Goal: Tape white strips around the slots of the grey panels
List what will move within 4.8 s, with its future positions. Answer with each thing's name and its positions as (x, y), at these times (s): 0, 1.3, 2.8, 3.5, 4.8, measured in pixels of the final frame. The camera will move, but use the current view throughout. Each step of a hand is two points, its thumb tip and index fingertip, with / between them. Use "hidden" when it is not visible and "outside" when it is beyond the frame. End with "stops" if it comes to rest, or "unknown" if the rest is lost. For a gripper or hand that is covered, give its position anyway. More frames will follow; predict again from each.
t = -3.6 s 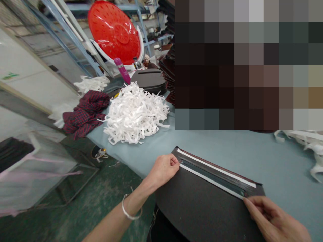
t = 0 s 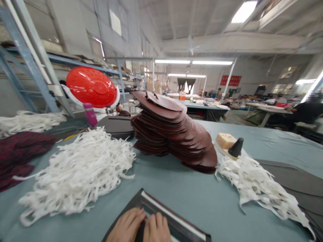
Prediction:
white strip: hidden hidden (82, 184) outside outside

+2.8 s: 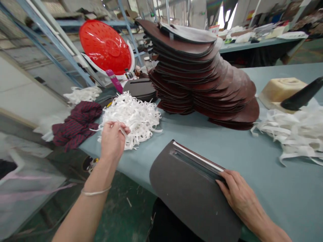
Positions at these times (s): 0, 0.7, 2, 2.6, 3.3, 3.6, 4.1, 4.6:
grey slotted panel with brown back: (192, 192) (200, 198) (200, 198) (200, 198) (200, 198) (200, 198) (200, 198) (199, 201)
white strip: (123, 132) (201, 180) (202, 176) (200, 175) (200, 176) (201, 176) (200, 176) (198, 175)
left hand: (125, 124)/(124, 125) (184, 170)/(184, 173) (170, 163)/(172, 166) (172, 164)/(175, 165) (192, 188)/(192, 171) (198, 189)/(204, 177) (212, 196)/(226, 185) (171, 162)/(164, 149)
right hand: (217, 183)/(218, 175) (220, 188)/(220, 195) (229, 191)/(232, 194) (231, 188)/(232, 195) (236, 191)/(237, 197) (236, 192)/(237, 196) (237, 193)/(233, 191) (211, 180)/(205, 178)

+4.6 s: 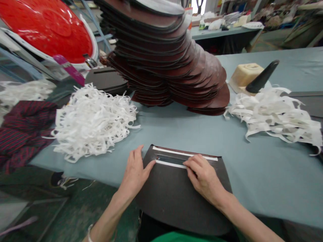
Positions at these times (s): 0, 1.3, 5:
grey slotted panel with brown back: (182, 190) (186, 175) (167, 154)
white strip: (179, 166) (174, 161) (136, 174)
left hand: (151, 159)/(143, 146) (157, 156)/(162, 147) (141, 137)/(144, 132)
right hand: (191, 168)/(186, 167) (162, 153)/(160, 150) (163, 146)/(162, 144)

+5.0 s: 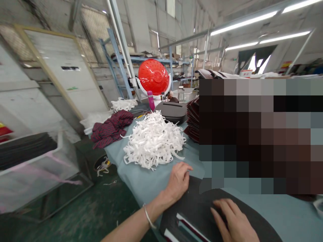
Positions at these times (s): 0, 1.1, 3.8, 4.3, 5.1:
grey slotted panel with brown back: (212, 215) (231, 231) stops
white strip: hidden (185, 156) outside outside outside
left hand: (187, 173)/(192, 171) (178, 159)/(175, 157) (176, 214)/(177, 218) (176, 213)/(177, 216) outside/(196, 232)
right hand: (210, 201)/(207, 196) (193, 160)/(192, 163) unknown

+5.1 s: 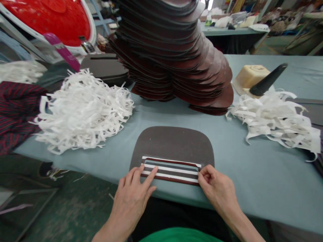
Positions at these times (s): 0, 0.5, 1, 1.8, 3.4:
white strip: (172, 169) (165, 163) (167, 163) (161, 160) (171, 165)
left hand: (149, 183)/(156, 168) (151, 177)/(156, 161) (159, 179)/(162, 160) (143, 165)/(142, 156) (145, 164)/(149, 156)
right hand: (202, 174)/(204, 179) (190, 175)/(180, 166) (185, 174)/(170, 163) (181, 162)/(182, 165) (205, 179)/(195, 173)

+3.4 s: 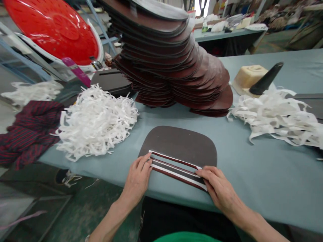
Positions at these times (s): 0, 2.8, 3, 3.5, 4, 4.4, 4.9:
grey slotted panel with brown back: (179, 155) (133, 6) stops
grey slotted panel: hidden outside (218, 179) (215, 180) (198, 187) (196, 181) (200, 171)
right hand: (209, 181)/(198, 174) outside (211, 206)/(209, 193) (247, 164)/(259, 156) (258, 183)/(247, 172) (244, 183)/(235, 167) (254, 164)/(253, 154)

